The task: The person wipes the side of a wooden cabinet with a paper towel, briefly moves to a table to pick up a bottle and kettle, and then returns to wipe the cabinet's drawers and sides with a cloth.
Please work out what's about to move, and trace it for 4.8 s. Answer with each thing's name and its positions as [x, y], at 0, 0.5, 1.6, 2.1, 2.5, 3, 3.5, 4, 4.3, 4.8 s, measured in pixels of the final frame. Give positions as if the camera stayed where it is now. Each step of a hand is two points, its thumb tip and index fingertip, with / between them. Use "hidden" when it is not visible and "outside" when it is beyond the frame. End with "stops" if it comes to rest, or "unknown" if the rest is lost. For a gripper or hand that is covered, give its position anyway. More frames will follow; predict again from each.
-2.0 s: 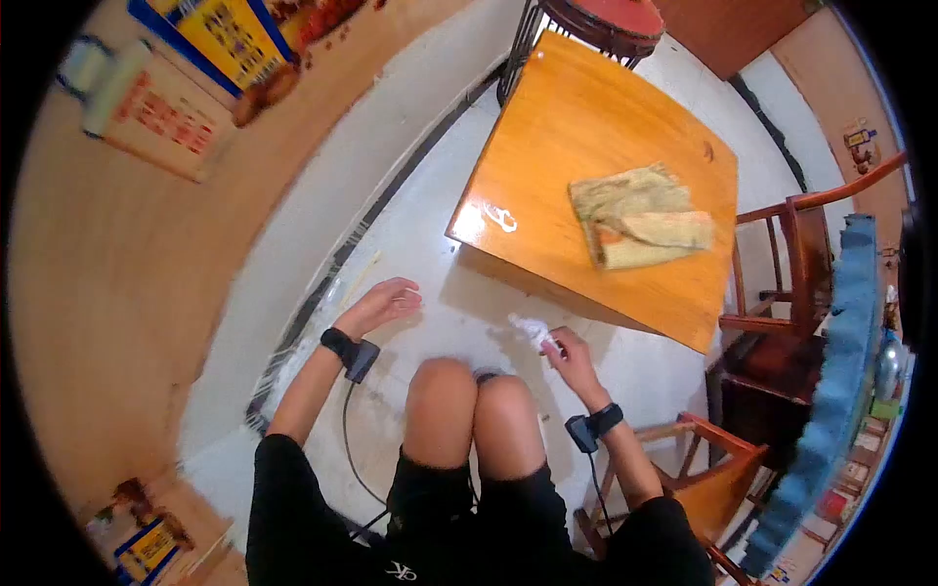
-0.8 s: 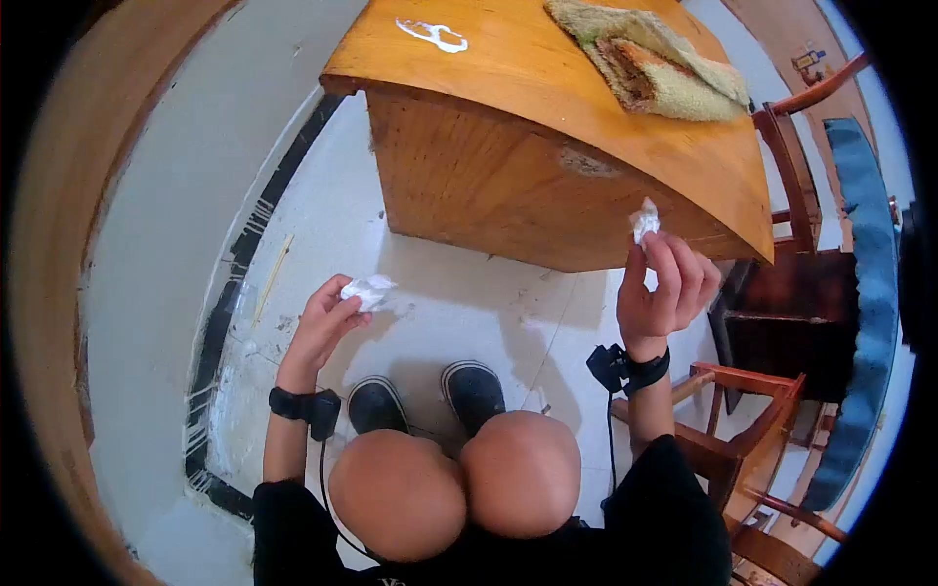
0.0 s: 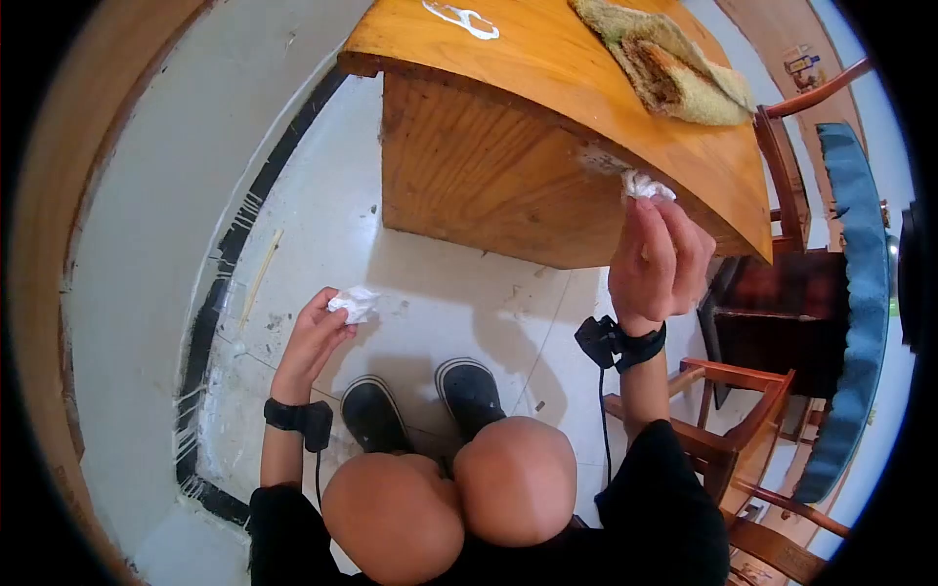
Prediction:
crumpled white paper towel: [646, 188] [608, 186] [623, 188] [567, 184] [628, 215] [604, 173] [544, 182] [627, 206] [605, 173] [479, 174]
right hand: [638, 204]/[642, 199] [605, 227]/[602, 205] [622, 227]/[622, 204] [568, 237]/[561, 211] [629, 257]/[625, 240] [604, 220]/[604, 187] [550, 235]/[544, 209] [629, 249]/[625, 229] [606, 221]/[610, 191] [503, 233]/[497, 206]

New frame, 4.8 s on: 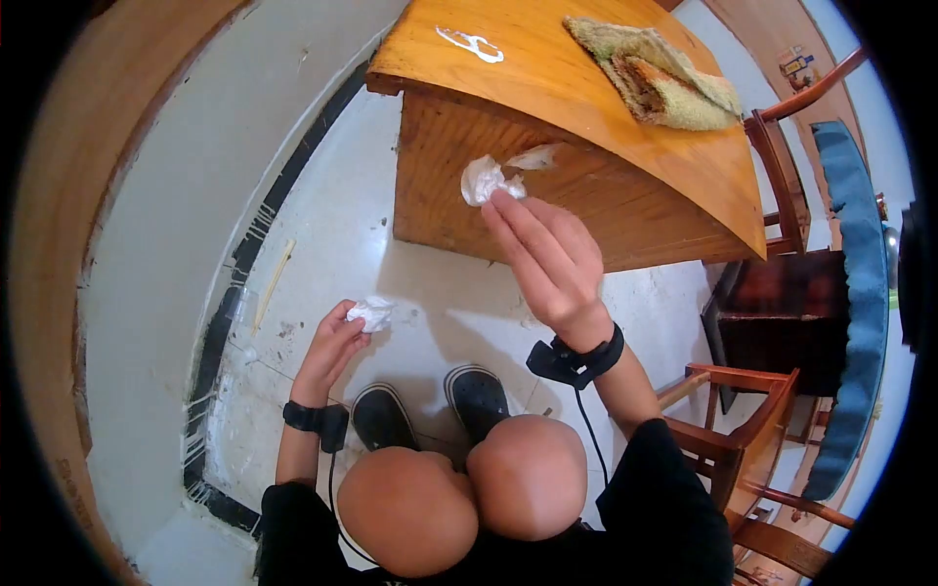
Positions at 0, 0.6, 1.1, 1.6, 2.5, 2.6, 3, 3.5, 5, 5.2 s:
crumpled white paper towel: [488, 182] [656, 208] [604, 176] [467, 157] [429, 170] [431, 188] [469, 139] [426, 153] [391, 208] [386, 167]
crumpled white paper towel: [371, 314] [372, 311] [373, 312] [369, 312] [366, 308] [362, 310] [361, 308] [279, 312] [306, 340] [302, 343]
left hand: [362, 321]/[363, 308] [362, 318]/[365, 305] [364, 319]/[365, 308] [361, 318]/[364, 308] [356, 314]/[359, 303] [353, 316]/[356, 304] [353, 313]/[356, 301] [270, 323]/[271, 309] [300, 348]/[301, 335] [293, 351]/[295, 337]
right hand: [510, 234]/[505, 209] [654, 244]/[655, 227] [609, 211]/[608, 181] [481, 216]/[473, 178] [445, 228]/[431, 190] [451, 240]/[439, 211] [484, 200]/[477, 157] [469, 190]/[460, 155] [413, 243]/[390, 210] [418, 211]/[390, 172]

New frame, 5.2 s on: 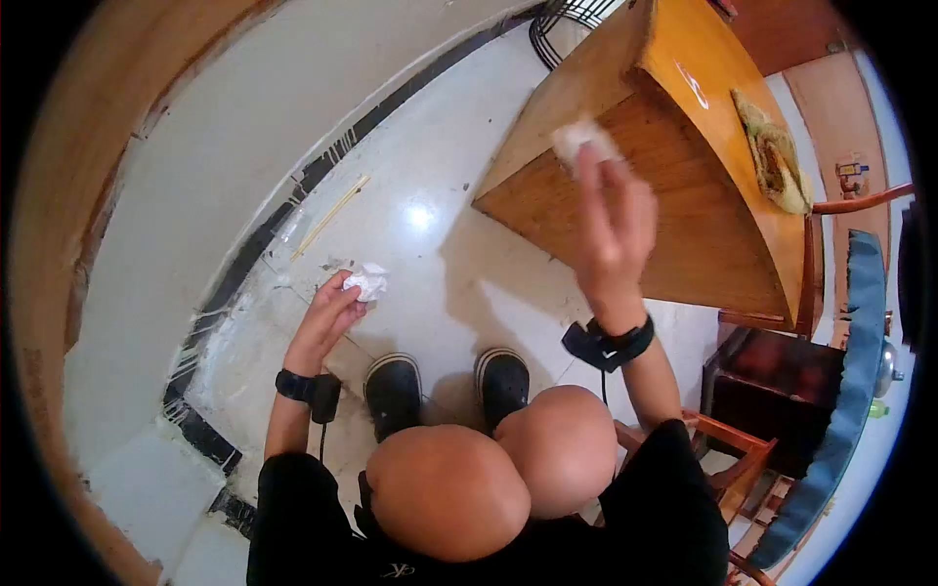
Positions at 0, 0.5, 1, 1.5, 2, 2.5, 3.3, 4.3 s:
crumpled white paper towel: [583, 144] [538, 192] [530, 211] [522, 223] [515, 237] [537, 244] [563, 263] [609, 295]
crumpled white paper towel: [366, 281] [368, 278] [372, 279] [363, 278] [356, 278] [358, 279] [345, 290] [352, 286]
left hand: [355, 287]/[360, 273] [359, 287]/[364, 273] [361, 284]/[367, 271] [351, 286]/[356, 272] [346, 286]/[348, 272] [350, 287]/[353, 273] [337, 299]/[340, 284] [344, 294]/[347, 280]
right hand: [592, 192]/[594, 150] [551, 236]/[543, 198] [541, 242]/[534, 212] [530, 252]/[526, 224] [523, 261]/[518, 239] [540, 272]/[537, 250] [561, 284]/[565, 274] [600, 315]/[604, 303]

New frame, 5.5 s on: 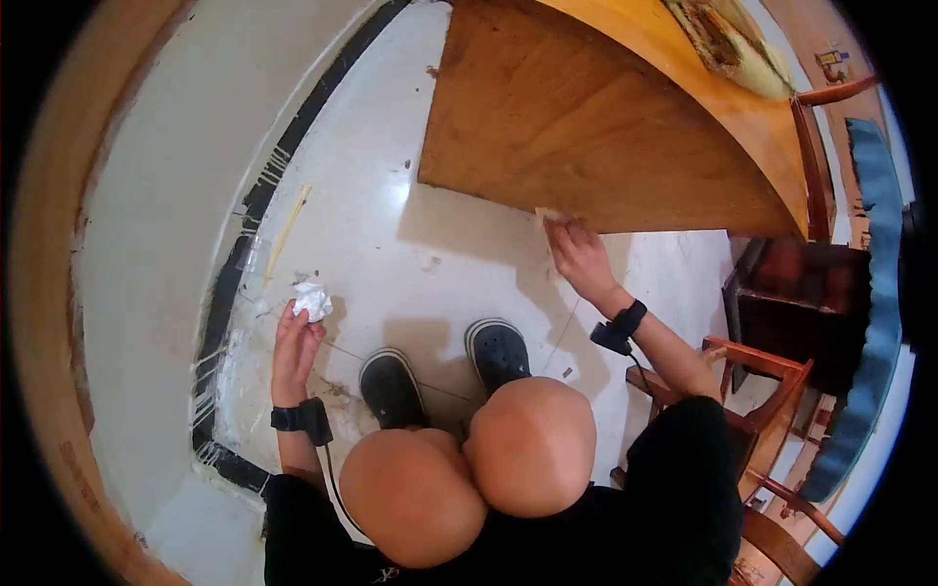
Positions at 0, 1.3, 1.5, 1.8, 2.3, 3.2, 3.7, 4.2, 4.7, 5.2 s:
crumpled white paper towel: [550, 217] [620, 170] [584, 178] [576, 196] [619, 193] [602, 219] [741, 213] [656, 226] [618, 212] [744, 205]
right hand: [563, 250]/[557, 231] [646, 189]/[646, 161] [607, 205]/[601, 175] [600, 220]/[586, 194] [633, 209]/[625, 200] [615, 232]/[609, 221] [737, 220]/[739, 215] [654, 237]/[653, 234] [636, 228]/[631, 220] [720, 214]/[743, 203]

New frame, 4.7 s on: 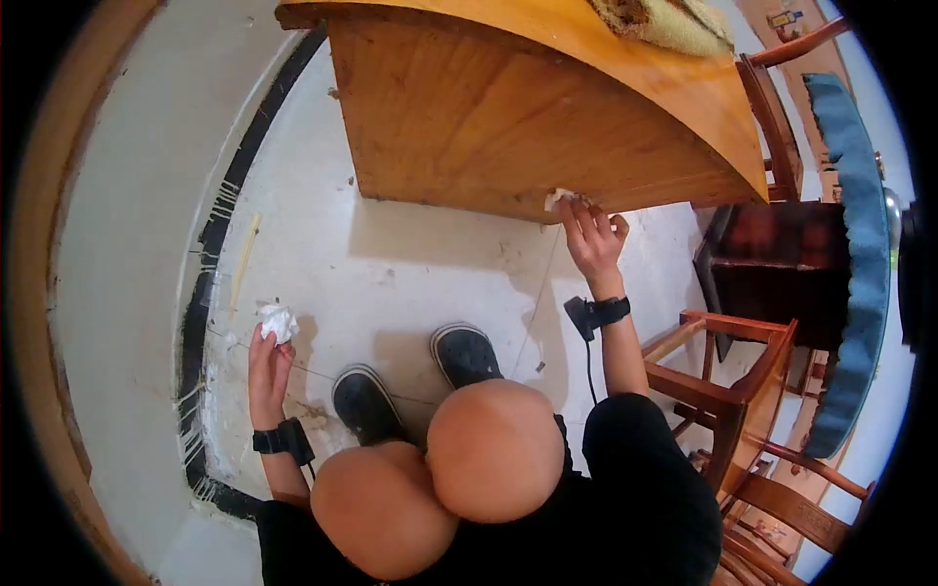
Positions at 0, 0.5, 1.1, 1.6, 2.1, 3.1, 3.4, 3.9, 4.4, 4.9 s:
crumpled white paper towel: [560, 199] [689, 173] [440, 123] [599, 104] [373, 51] [339, 127] [327, 102] [335, 118] [359, 184] [414, 211]
crumpled white paper towel: [277, 322] [275, 326] [266, 336] [272, 325] [266, 337] [267, 342] [271, 335] [271, 337] stops
left hand: [272, 333]/[270, 317] [271, 339]/[268, 323] [260, 348]/[258, 332] [266, 337]/[267, 321] [261, 349]/[261, 332] stops
right hand: [581, 214]/[574, 206] [664, 186]/[686, 170] [477, 150]/[452, 133] [601, 128]/[600, 104] [403, 84]/[387, 63] [371, 158]/[343, 129] [363, 141]/[331, 111] [368, 154]/[338, 125] [389, 202]/[368, 180] [427, 233]/[424, 222]

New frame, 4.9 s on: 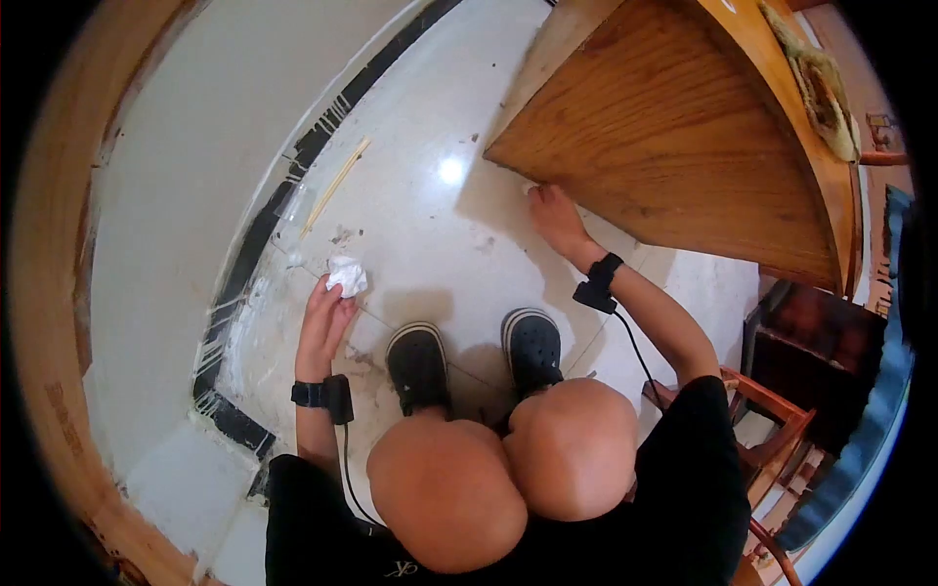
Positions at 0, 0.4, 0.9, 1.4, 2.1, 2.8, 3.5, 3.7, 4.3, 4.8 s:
crumpled white paper towel: [532, 189] [514, 168] [629, 245] [630, 224] [607, 208] [627, 224] [632, 294] [632, 325] stops
crumpled white paper towel: [346, 275] [364, 268] [372, 262] [360, 271] [367, 272] [382, 267] [397, 259] [392, 264] [468, 268] [652, 157]
left hand: [340, 284]/[342, 270] [357, 278]/[359, 262] [362, 271]/[366, 254] [353, 281]/[354, 264] [358, 282]/[361, 268] [374, 277]/[376, 262] [387, 270]/[391, 257] [383, 274]/[387, 261] [460, 278]/[468, 264] [451, 279]/[463, 254]
right hand: [541, 215]/[540, 204] [533, 192]/[528, 172] [614, 265]/[608, 253] [649, 249]/[641, 232] [627, 237]/[621, 217] [627, 248]/[625, 233] [690, 296]/[690, 269] [712, 289]/[708, 265] [520, 284]/[487, 270] [664, 201]/[652, 170]

